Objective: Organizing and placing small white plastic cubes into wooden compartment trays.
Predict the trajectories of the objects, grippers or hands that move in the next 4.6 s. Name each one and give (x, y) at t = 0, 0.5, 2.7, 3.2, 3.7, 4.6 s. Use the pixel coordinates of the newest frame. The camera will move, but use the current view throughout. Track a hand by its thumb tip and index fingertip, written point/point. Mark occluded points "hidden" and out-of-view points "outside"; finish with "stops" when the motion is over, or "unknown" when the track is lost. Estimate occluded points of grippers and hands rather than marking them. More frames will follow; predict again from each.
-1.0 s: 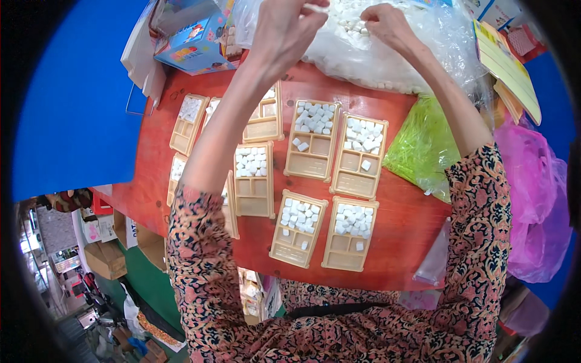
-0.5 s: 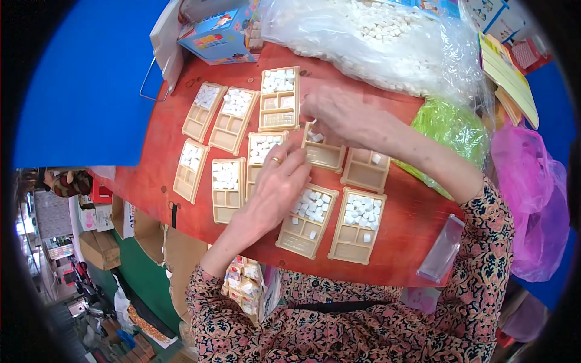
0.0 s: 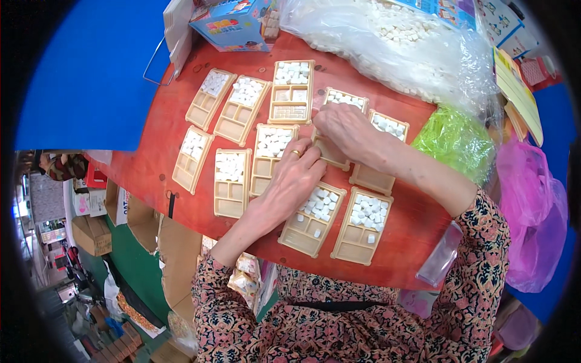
left hand: (316, 174)/(319, 167) (275, 175)/(271, 157) unknown
right hand: (326, 133)/(322, 126) (331, 113)/(332, 111) (429, 28)/(426, 18) (398, 146)/(399, 140) (408, 131)/(411, 125) (402, 143)/(410, 139)

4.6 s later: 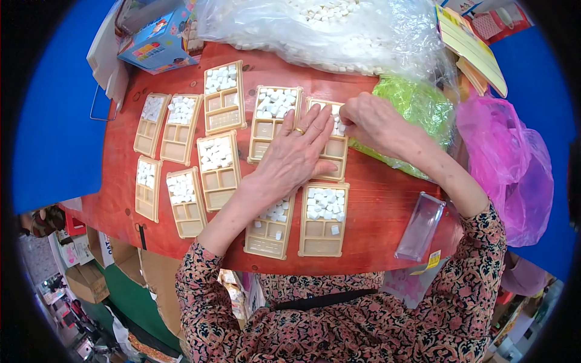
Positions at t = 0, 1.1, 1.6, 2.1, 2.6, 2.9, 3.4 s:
small white cube: hidden hidden hidden (322, 94) (326, 75) (334, 61) hidden
left hand: (330, 167)/(328, 120) (319, 151)/(311, 101) (318, 154)/(307, 108) (318, 161)/(308, 114) (325, 167)/(324, 116) (330, 168)/(327, 119) (330, 165)/(324, 117)
right hand: (346, 124)/(355, 119) outside (325, 107)/(322, 97) (326, 94)/(329, 91) (334, 77)/(337, 77) (337, 62)/(342, 66) outside

